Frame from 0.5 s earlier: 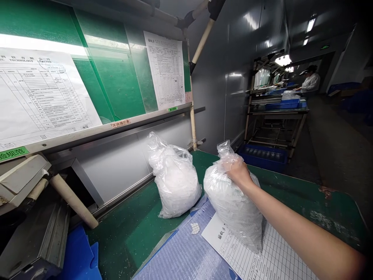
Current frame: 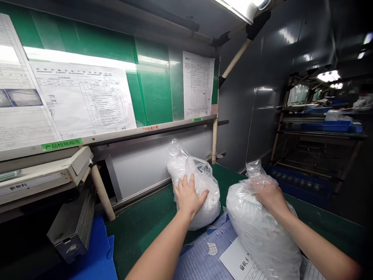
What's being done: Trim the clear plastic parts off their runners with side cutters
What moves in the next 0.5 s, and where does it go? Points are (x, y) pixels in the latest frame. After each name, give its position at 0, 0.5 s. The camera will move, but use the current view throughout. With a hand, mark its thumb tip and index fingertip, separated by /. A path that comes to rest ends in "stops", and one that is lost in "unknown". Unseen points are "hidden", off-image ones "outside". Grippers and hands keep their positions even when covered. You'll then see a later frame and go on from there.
left hand: (207, 190)/(193, 173) (201, 188)/(194, 181)

